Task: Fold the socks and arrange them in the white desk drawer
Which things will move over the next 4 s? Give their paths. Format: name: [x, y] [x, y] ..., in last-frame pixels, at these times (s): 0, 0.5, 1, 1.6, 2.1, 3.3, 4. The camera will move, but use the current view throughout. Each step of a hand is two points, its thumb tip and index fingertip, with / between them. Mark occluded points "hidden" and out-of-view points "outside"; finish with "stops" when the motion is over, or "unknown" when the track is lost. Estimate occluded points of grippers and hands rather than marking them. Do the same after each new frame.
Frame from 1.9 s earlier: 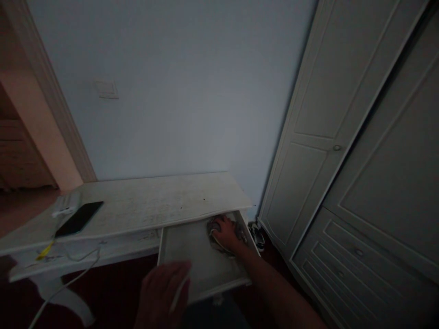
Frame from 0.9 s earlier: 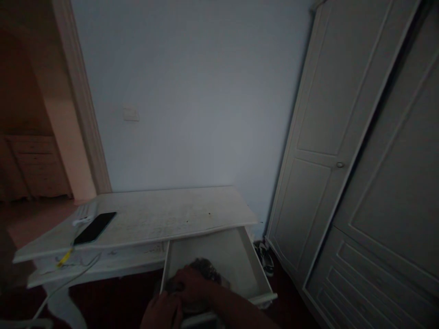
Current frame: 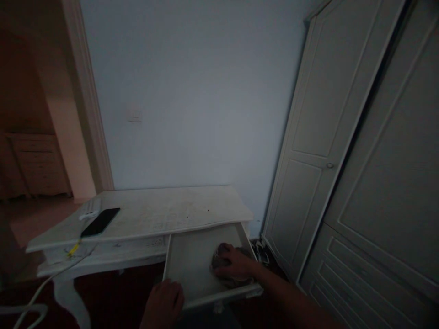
grey patterned cloth: [230, 265] [228, 269] [203, 249] [210, 273] [222, 247] [204, 247] [198, 272]
left hand: [176, 291]/[180, 292] [175, 297]/[182, 295] [175, 302]/[182, 298] [176, 295]/[180, 298] [176, 295]/[181, 294] [177, 293]/[182, 295] [196, 286]/[202, 253]
right hand: [217, 274]/[217, 260] [227, 288]/[222, 273] [192, 246]/[195, 235] [210, 289]/[201, 272] [213, 237]/[216, 230] [187, 247]/[190, 238] [232, 276]/[228, 263]

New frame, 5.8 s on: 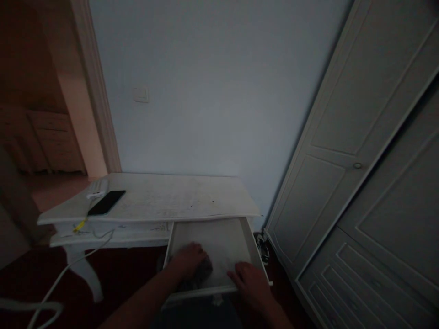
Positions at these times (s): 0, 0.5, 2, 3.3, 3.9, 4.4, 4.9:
grey patterned cloth: [195, 269] [192, 251] [173, 270] [246, 291] [175, 298] [164, 279] [160, 280]
left hand: [194, 270]/[206, 260] [191, 232]/[196, 226] [173, 244]/[169, 239] [250, 304]/[253, 279] [157, 305]/[169, 278] [174, 244]/[168, 234] [161, 270]/[160, 264]
right hand: [228, 271]/[235, 279] [223, 279]/[232, 283] [226, 271]/[236, 280] [253, 247]/[249, 240] [247, 250]/[249, 239] stops

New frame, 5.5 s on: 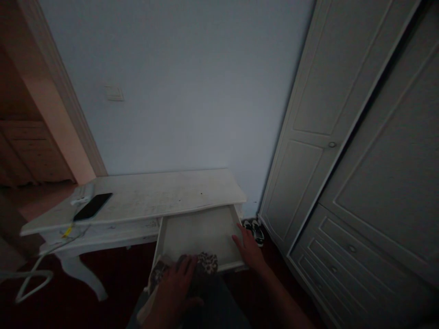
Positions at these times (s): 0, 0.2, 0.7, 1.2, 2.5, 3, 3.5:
grey patterned cloth: [187, 271] [216, 268] [191, 257] [187, 264] [186, 276] [233, 245] [246, 235]
left hand: [190, 296]/[196, 258] [220, 279]/[224, 252] [182, 267]/[190, 251] [180, 274]/[182, 256] [173, 287]/[183, 270] [234, 240]/[230, 234] [213, 258]/[210, 232]

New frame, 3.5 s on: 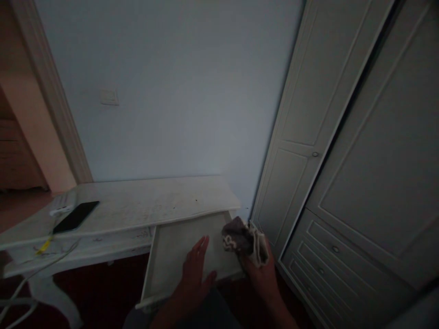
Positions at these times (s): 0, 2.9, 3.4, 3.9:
grey patterned cloth: [244, 241] [235, 233] [230, 217] [237, 251]
left hand: [211, 268]/[207, 241] [198, 284]/[192, 275] [199, 283]/[190, 280] [198, 284]/[190, 276]
right hand: [241, 251]/[246, 233] [239, 239]/[236, 228] [232, 220]/[232, 216] [246, 257]/[241, 245]

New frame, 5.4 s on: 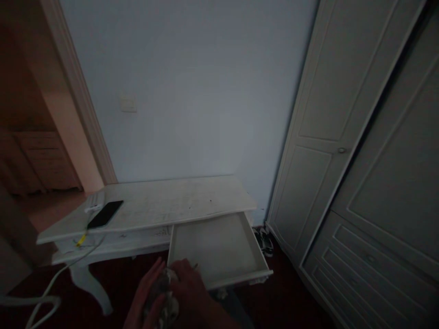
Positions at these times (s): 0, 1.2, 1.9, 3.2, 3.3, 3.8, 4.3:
grey patterned cloth: [165, 294] [186, 243] [196, 250] [209, 263] [214, 248] [211, 234] [212, 257]
left hand: [156, 292]/[158, 265] [170, 237]/[169, 231] [199, 213]/[202, 216] [175, 261]/[187, 254] [174, 242]/[186, 237] [179, 195]/[184, 194] [187, 258]/[195, 254]
right hand: [154, 321]/[154, 283] [201, 230]/[203, 225] [200, 238]/[200, 221] [245, 261]/[245, 261] [248, 241]/[249, 244] [241, 197]/[237, 193] unknown

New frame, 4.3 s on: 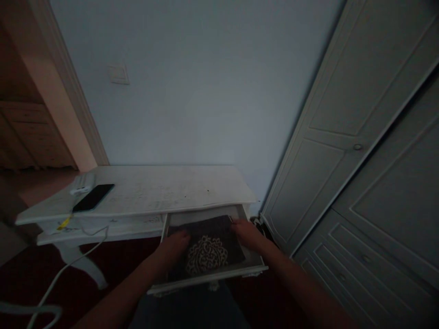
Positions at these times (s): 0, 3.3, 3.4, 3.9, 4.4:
grey patterned cloth: [206, 248] [164, 235] [169, 234] [168, 249] [166, 235]
left hand: [180, 247]/[189, 243] [167, 244]/[159, 235] [171, 238]/[162, 231] [164, 254]/[155, 242] [164, 217]/[169, 222]

